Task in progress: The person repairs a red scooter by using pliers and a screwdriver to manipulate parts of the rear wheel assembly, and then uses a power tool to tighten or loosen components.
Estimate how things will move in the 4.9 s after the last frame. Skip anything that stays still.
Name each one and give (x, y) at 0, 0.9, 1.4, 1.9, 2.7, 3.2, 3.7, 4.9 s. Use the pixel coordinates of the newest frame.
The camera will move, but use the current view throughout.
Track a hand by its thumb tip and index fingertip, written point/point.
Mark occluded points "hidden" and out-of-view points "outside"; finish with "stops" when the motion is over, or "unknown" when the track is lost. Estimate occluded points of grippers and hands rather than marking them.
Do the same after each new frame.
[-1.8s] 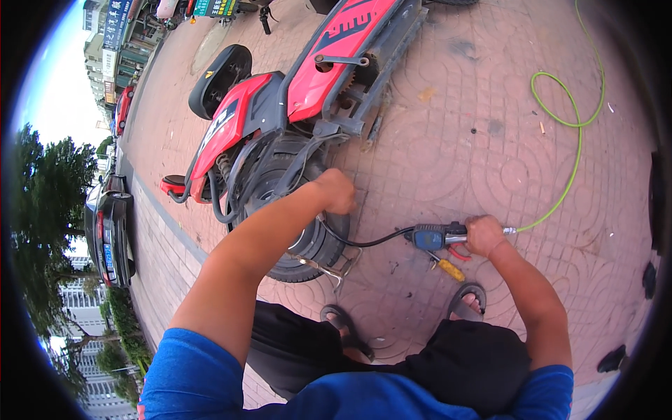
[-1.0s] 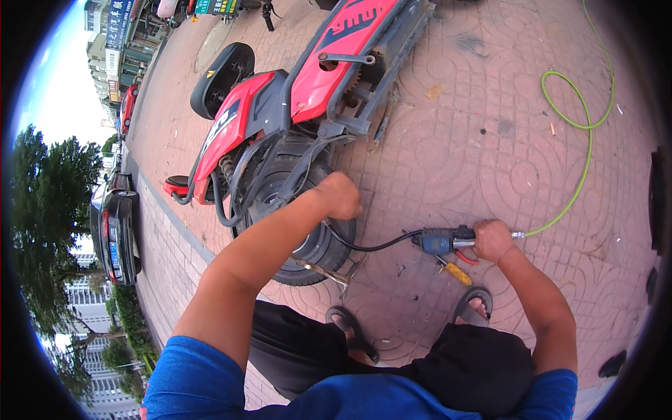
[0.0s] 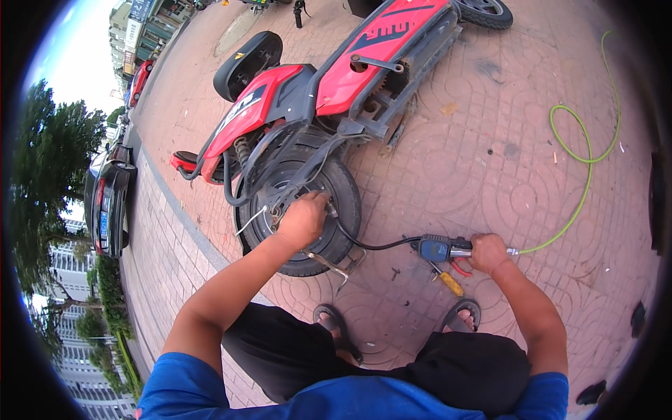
blue tire inflator gauge with hose: (438, 248) (438, 247) (438, 246) (437, 248) (421, 272) (417, 274) (415, 272) (415, 267)
left hand: (322, 215)/(327, 197) (339, 221)/(330, 195) (340, 219)/(330, 196) (344, 216)/(328, 200) (336, 215)/(324, 197) (333, 207)/(325, 195) stops
right hand: (470, 254)/(475, 247) (469, 254)/(475, 246) (468, 252)/(474, 248) (467, 252)/(474, 248) (455, 274)/(457, 266) (453, 275)/(457, 268) (451, 272)/(455, 266) (450, 268)/(455, 263)

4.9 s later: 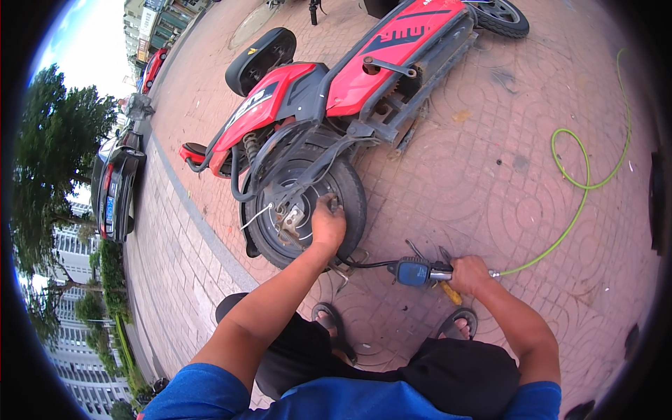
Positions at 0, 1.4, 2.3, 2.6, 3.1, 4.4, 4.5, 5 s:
right hand: (451, 276)/(456, 272) (451, 276)/(456, 272) (442, 289)/(454, 278) (439, 296)/(453, 286) (441, 293)/(449, 285) (445, 288)/(448, 283) stops

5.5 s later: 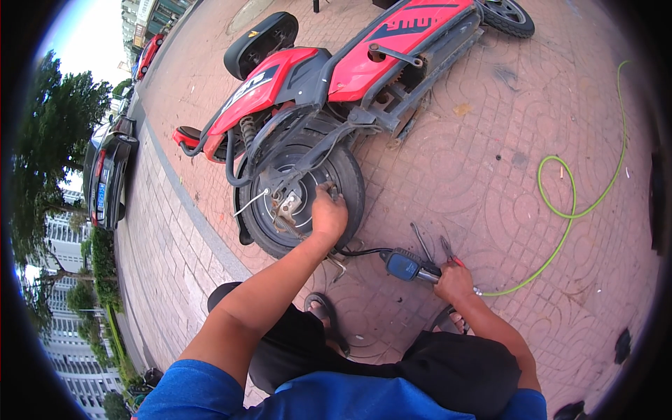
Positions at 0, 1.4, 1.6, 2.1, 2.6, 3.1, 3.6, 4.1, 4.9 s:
blue tire inflator gauge with hose: (406, 266) (407, 262) (406, 261) (404, 261) (399, 260) (400, 261) (486, 249) stops
left hand: (339, 196)/(329, 184) (339, 197)/(328, 185) (340, 198)/(329, 187) (339, 196)/(328, 185) (341, 196)/(328, 185) (339, 194)/(331, 183) (386, 244)/(371, 209) (279, 250)/(292, 264) (279, 236)/(284, 228)
right hand: (439, 279)/(443, 275) (438, 277)/(442, 275) (438, 277)/(442, 274) (440, 277)/(443, 274) (422, 281)/(437, 270) (425, 283)/(440, 270) (492, 279)/(506, 261) (397, 201)/(407, 195) (355, 199)/(361, 197)

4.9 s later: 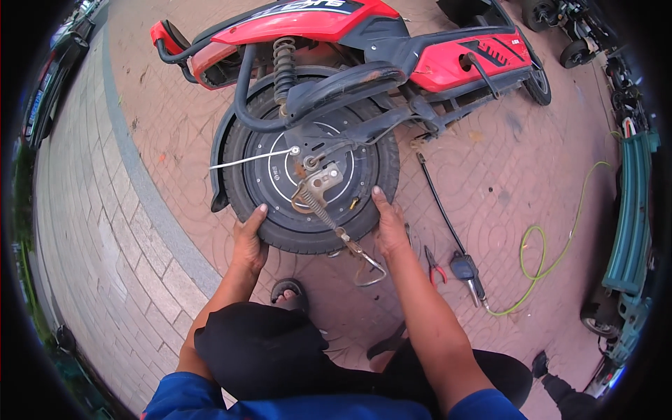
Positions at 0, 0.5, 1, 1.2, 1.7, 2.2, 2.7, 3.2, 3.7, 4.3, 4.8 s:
left hand: (263, 207)/(264, 195) (271, 212)/(269, 201) (273, 217)/(270, 204) (274, 215)/(274, 204) unknown
right hand: (376, 188)/(369, 184) (353, 196)/(386, 175) (384, 188)/(393, 172) (371, 195)/(370, 184) (381, 190)/(372, 184) (369, 198)/(368, 189) (375, 193)/(374, 183) (382, 164)/(386, 153) (375, 203)/(382, 178) (361, 194)/(379, 171) (401, 183)/(388, 172)

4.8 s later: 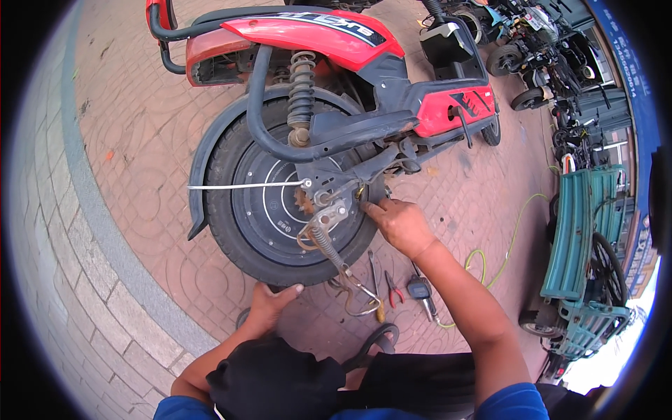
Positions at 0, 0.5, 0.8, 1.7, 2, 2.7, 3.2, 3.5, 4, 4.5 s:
red-handled pliers: (393, 290) (393, 290) (393, 290) (400, 243) (360, 232) (362, 217) (363, 222) (368, 220) (365, 220) (365, 241)
left hand: (300, 287)/(293, 272) (275, 285)/(268, 268) (261, 278)/(256, 261) (301, 283)/(304, 273) (303, 282)/(302, 273) (304, 284)/(301, 272) (305, 284)/(302, 274) (304, 285)/(302, 274) (302, 284)/(300, 273) (296, 283)/(294, 271)
right hand: (381, 217)/(369, 206) (367, 229)/(362, 218) (390, 243)/(386, 240) (394, 246)/(398, 246) (351, 226)/(348, 235) (360, 210)/(358, 222) (355, 217)/(357, 230) (361, 215)/(367, 227) (360, 216)/(367, 226) (355, 236)/(358, 250)

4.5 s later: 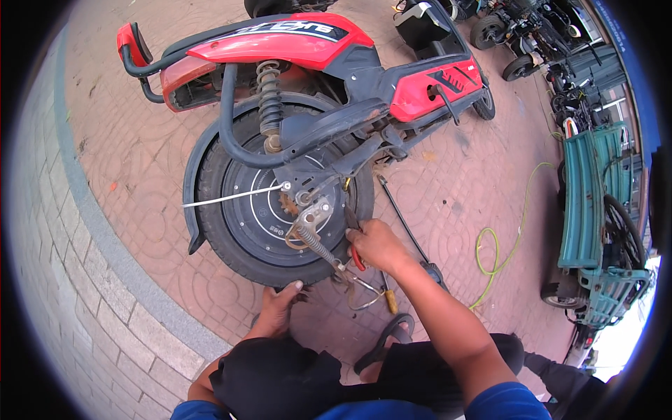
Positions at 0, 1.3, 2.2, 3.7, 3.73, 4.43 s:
blue tire inflator gauge with hose: (433, 273) (433, 273) (436, 271) (408, 328) (407, 329) (437, 279)
red-handled pliers: (354, 234) (401, 239) (379, 267) stops
left hand: (299, 283)/(298, 272) (250, 276)/(251, 269) (245, 242)/(235, 226) (289, 310)/(293, 296) (291, 303)/(294, 287) (319, 282)/(319, 255)
right hand: (350, 231)/(356, 244) (397, 232)/(395, 241) (410, 242)/(413, 234) (325, 317)/(313, 292) (323, 318)/(310, 293) (359, 253)/(341, 243)

